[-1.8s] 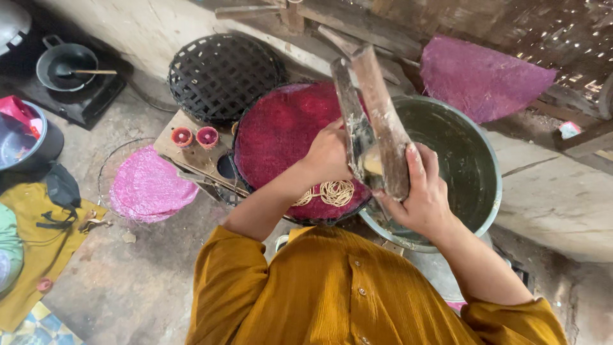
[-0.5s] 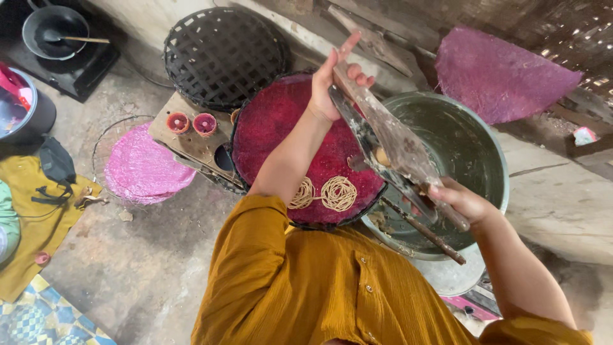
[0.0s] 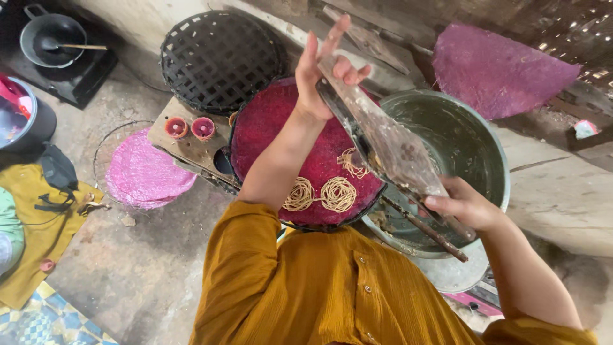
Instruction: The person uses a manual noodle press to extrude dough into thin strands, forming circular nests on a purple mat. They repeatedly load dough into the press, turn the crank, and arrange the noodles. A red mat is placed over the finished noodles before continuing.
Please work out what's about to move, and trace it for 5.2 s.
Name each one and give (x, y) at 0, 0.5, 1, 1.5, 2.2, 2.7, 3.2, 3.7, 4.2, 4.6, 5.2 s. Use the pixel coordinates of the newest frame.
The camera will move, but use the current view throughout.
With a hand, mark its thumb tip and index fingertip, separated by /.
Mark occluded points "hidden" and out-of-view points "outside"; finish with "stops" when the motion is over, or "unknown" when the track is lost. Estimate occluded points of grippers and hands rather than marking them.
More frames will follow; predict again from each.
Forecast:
wooden press handle with white plunger: (398, 151) (393, 145) (407, 162) (361, 136) (350, 146) (338, 142) (363, 141) (299, 136) (296, 127) (305, 133) (307, 163)
wooden press handle with metal barrel: (372, 158) (363, 146) (379, 162) (341, 148) (328, 155) (315, 150) (340, 149) (284, 150) (279, 143) (288, 147) (291, 176)
left hand: (309, 31)/(349, 14) (298, 27)/(341, 9) (337, 53)/(377, 42) (266, 35)/(306, 14) (239, 55)/(278, 29) (220, 52)/(260, 26) (265, 54)/(304, 32) (173, 63)/(211, 34) (154, 58)/(191, 28) (169, 71)/(203, 40) (187, 100)/(224, 82)
right hand: (432, 201)/(420, 196) (424, 199)/(417, 188) (436, 210)/(426, 201) (398, 170)/(382, 176) (392, 179)/(388, 182) (378, 178)/(374, 172) (408, 178)/(397, 169) (345, 155)/(345, 169) (350, 150)/(349, 147) (358, 155)/(359, 145) (355, 180)/(354, 171)

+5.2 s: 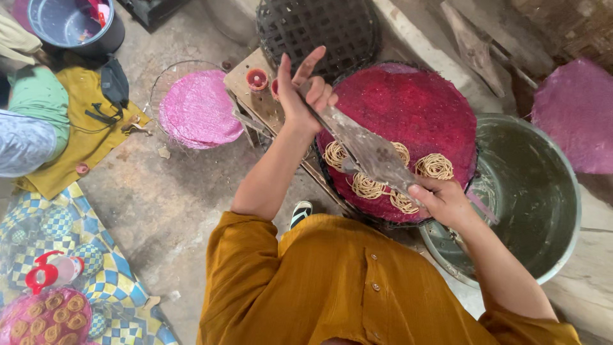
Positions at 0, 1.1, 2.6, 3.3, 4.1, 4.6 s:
wooden press handle with white plunger: (372, 155) outside (530, 200) (517, 208) (519, 214) (519, 213)
wooden press handle with metal barrel: (351, 163) (589, 177) (426, 153) (420, 165) (424, 167) (432, 167)
wooden dough spatula: (459, 240) (459, 240) (467, 254) (466, 263) (465, 246) (470, 235)
left hand: (282, 56)/(323, 49) (518, 186)/(524, 178) (464, 176)/(473, 160) (456, 192)/(465, 175) (457, 196)/(472, 178) (459, 196)/(479, 172)
right hand: (411, 187)/(409, 178) (603, 198)/outside (453, 253)/(445, 247) (444, 257)/(441, 255) (439, 238)/(440, 231) (439, 223)/(442, 206)

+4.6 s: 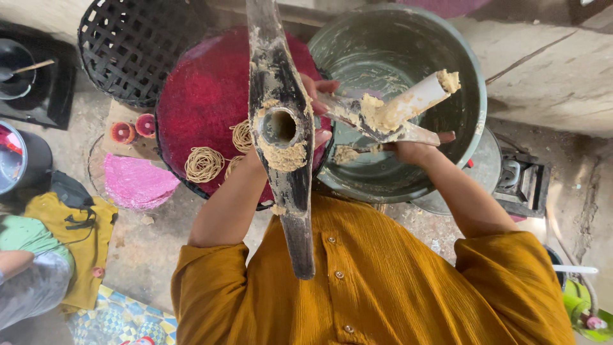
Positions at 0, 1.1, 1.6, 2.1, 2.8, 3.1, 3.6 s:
wooden press handle with metal barrel: (280, 127) (281, 121) (284, 125) (291, 125) stops
wooden dough spatula: (391, 147) hidden (387, 146) (376, 157) (387, 159) stops
right hand: (383, 142)/(378, 124) (396, 114)/(398, 109) (380, 147)/(378, 139) (378, 152)/(377, 146) (365, 95)/(340, 94) (368, 96)/(341, 96) (387, 116)/(384, 105)

